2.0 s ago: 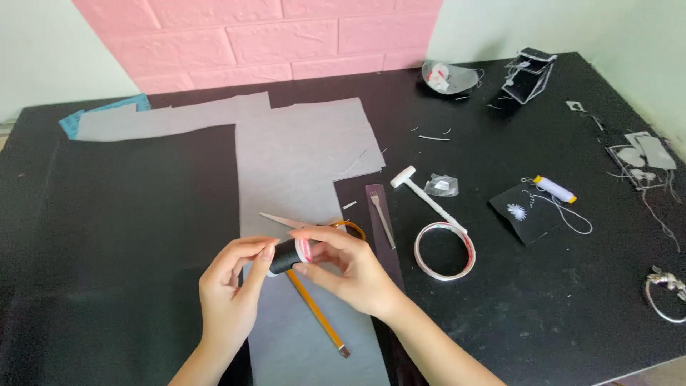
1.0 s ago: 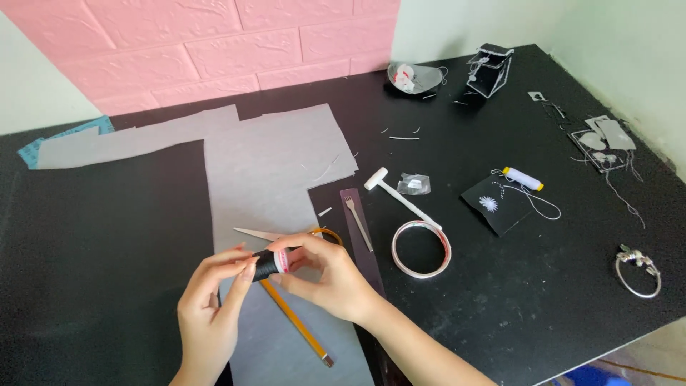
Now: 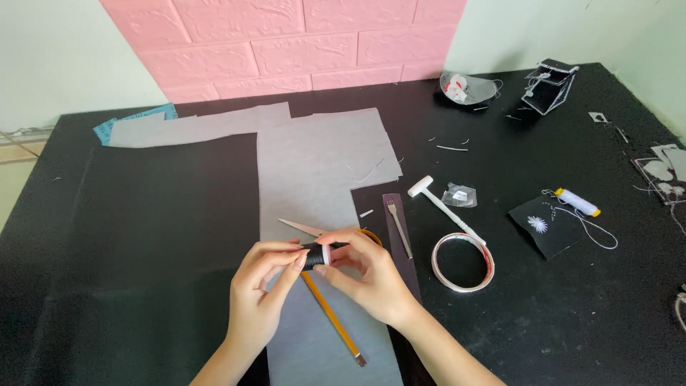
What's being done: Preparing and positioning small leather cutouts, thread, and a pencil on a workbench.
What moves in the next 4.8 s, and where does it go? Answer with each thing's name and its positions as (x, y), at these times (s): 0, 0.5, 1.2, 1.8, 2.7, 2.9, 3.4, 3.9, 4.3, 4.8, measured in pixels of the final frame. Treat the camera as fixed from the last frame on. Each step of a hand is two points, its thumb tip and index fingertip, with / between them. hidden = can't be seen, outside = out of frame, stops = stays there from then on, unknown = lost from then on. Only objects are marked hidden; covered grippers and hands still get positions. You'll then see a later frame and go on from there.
black thread spool: (314, 255) (316, 253) (317, 253) (314, 256) (216, 215) (221, 216) (306, 262) (299, 270) stops
left hand: (301, 264)/(308, 258) (302, 263)/(309, 257) (307, 265)/(312, 251) (313, 273)/(309, 247) (208, 220)/(208, 212) (211, 221)/(214, 211) (299, 271)/(300, 252) (284, 256)/(292, 254) (264, 244)/(272, 247) (259, 243)/(265, 241)
right hand: (319, 270)/(315, 244) (320, 268)/(318, 243) (323, 262)/(319, 240) (330, 254)/(322, 238) (305, 302)/(330, 299) (305, 301)/(331, 297) (321, 265)/(314, 241) (312, 285)/(309, 257) (314, 288)/(301, 264) (314, 282)/(305, 257)

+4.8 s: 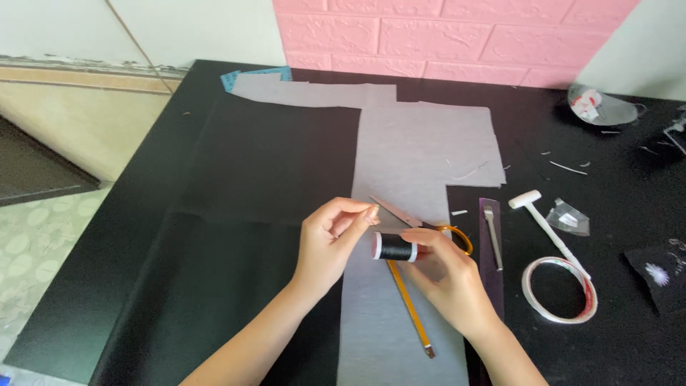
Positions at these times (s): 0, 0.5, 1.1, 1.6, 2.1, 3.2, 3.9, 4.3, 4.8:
black thread spool: (396, 248) (405, 246) (409, 241) (409, 242) (406, 244) (423, 238) (432, 238) (430, 238) (423, 241)
left hand: (371, 214)/(375, 214) (349, 199)/(350, 200) (308, 181)/(310, 185) (302, 178)/(302, 183) (294, 176)/(294, 179) (225, 159)/(228, 171) (195, 158)/(201, 169) (155, 163)/(164, 173) (143, 168)/(153, 178)
right hand: (403, 266)/(402, 240) (404, 269)/(402, 231) (403, 264)/(409, 225) (404, 262)/(410, 226) (402, 266)/(406, 230) (417, 257)/(420, 222) (430, 255)/(431, 228) (429, 256)/(434, 234) (421, 260)/(430, 239)

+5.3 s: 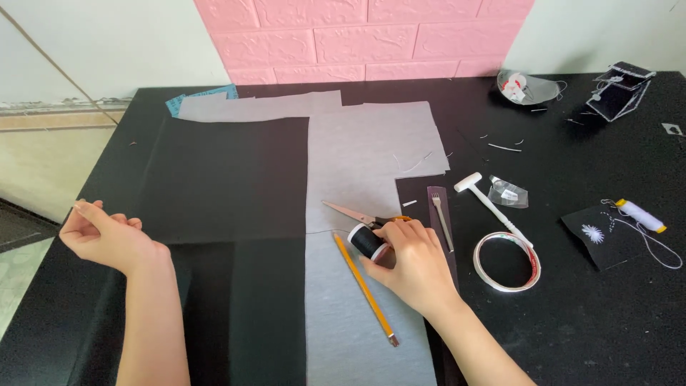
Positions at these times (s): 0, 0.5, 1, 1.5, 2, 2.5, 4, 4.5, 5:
yellow pencil: (366, 288) (366, 288) (366, 288) (369, 290) (373, 248) (374, 236) (432, 229) stops
left hand: (81, 207)/(91, 214) (81, 204)/(93, 211) (88, 194)/(104, 206) (210, 179)/(211, 181) (300, 214)/(305, 205) (368, 271)/(363, 262) (383, 380)/(393, 343) outside/(387, 378) outside/(393, 374)
right hand: (365, 260)/(378, 240) (359, 265)/(378, 238) (357, 264)/(374, 227) (358, 269)/(375, 271) (379, 239)/(372, 238) (379, 246)/(374, 238) (432, 225)/(415, 233) (434, 220)/(419, 231) (432, 218)/(420, 223)

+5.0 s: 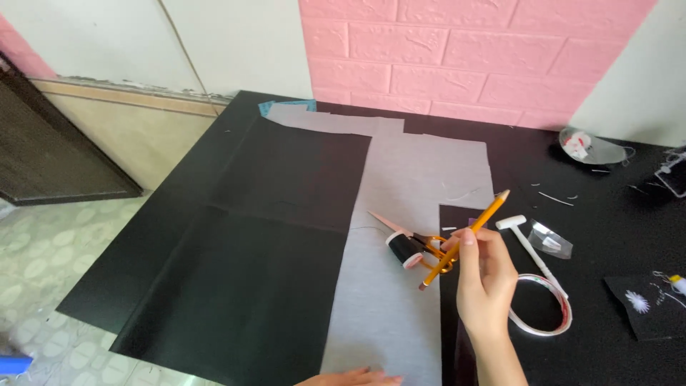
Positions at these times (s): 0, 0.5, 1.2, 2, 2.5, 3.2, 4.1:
black thread spool: (404, 250) (404, 250) (404, 250) (404, 250) (407, 239) (431, 226) (420, 227)
yellow pencil: (464, 240) (469, 238) (480, 249) (466, 246) (438, 238) (483, 240) (472, 246)
left hand: outside/(402, 381) outside/(410, 380) (324, 335)/(320, 286) (355, 247)/(348, 221) (386, 232)/(388, 220) (388, 229)/(384, 236) (399, 234)/(397, 238)
right hand: (469, 234)/(457, 239) (473, 231)/(461, 236) (442, 245)/(470, 258) (439, 261)/(454, 262) (406, 260)/(432, 254) (435, 239)/(456, 229) (433, 241)/(466, 249)

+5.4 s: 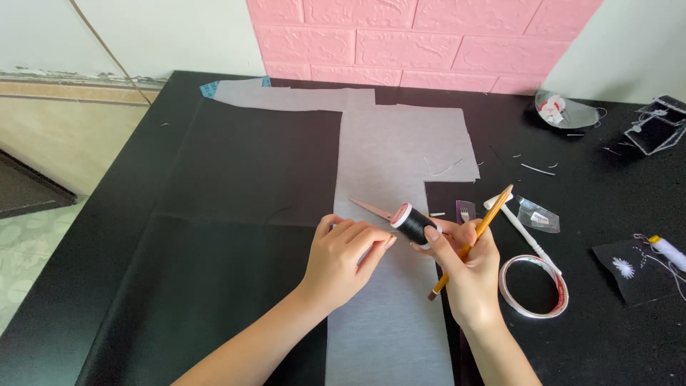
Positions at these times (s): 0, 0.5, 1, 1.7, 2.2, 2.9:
black thread spool: (415, 225) (414, 238) (401, 262) (393, 266) (388, 232) (369, 215)
yellow pencil: (471, 242) (457, 248) (455, 247) (439, 242) (431, 328) (390, 301)
left hand: (388, 234)/(385, 244) (389, 237)/(380, 244) (382, 236)/(374, 239) (387, 271)/(385, 275) (370, 240)/(374, 243) (357, 219)/(359, 215)
right hand: (433, 233)/(466, 246) (435, 232)/(459, 250) (409, 266)/(445, 258) (404, 274)/(431, 266) (425, 340)/(435, 348) (565, 236)/(532, 203)

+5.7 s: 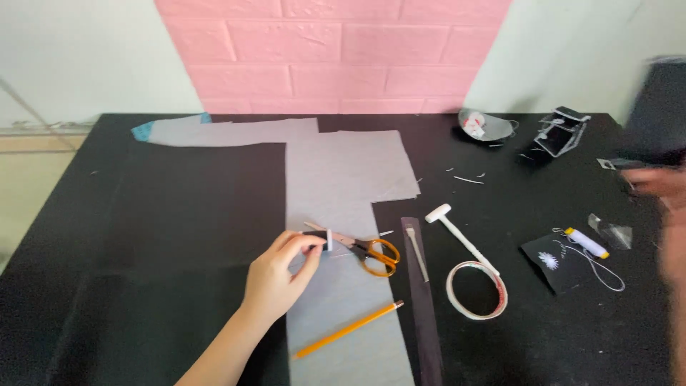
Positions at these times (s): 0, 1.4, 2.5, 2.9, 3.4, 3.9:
black thread spool: (317, 240) hidden hidden hidden hidden (303, 242)
black leather piece with gray hearts: hidden (331, 234) (326, 229) (346, 248) (347, 243) (334, 257)
left hand: (315, 251)/(321, 246) (306, 249)/(317, 241) (300, 242)/(307, 241) (308, 249)/(305, 263) (317, 263)/(292, 222) (323, 272)/(302, 237)
right hand: (653, 168)/(602, 164) (408, 237)/(410, 230) unknown

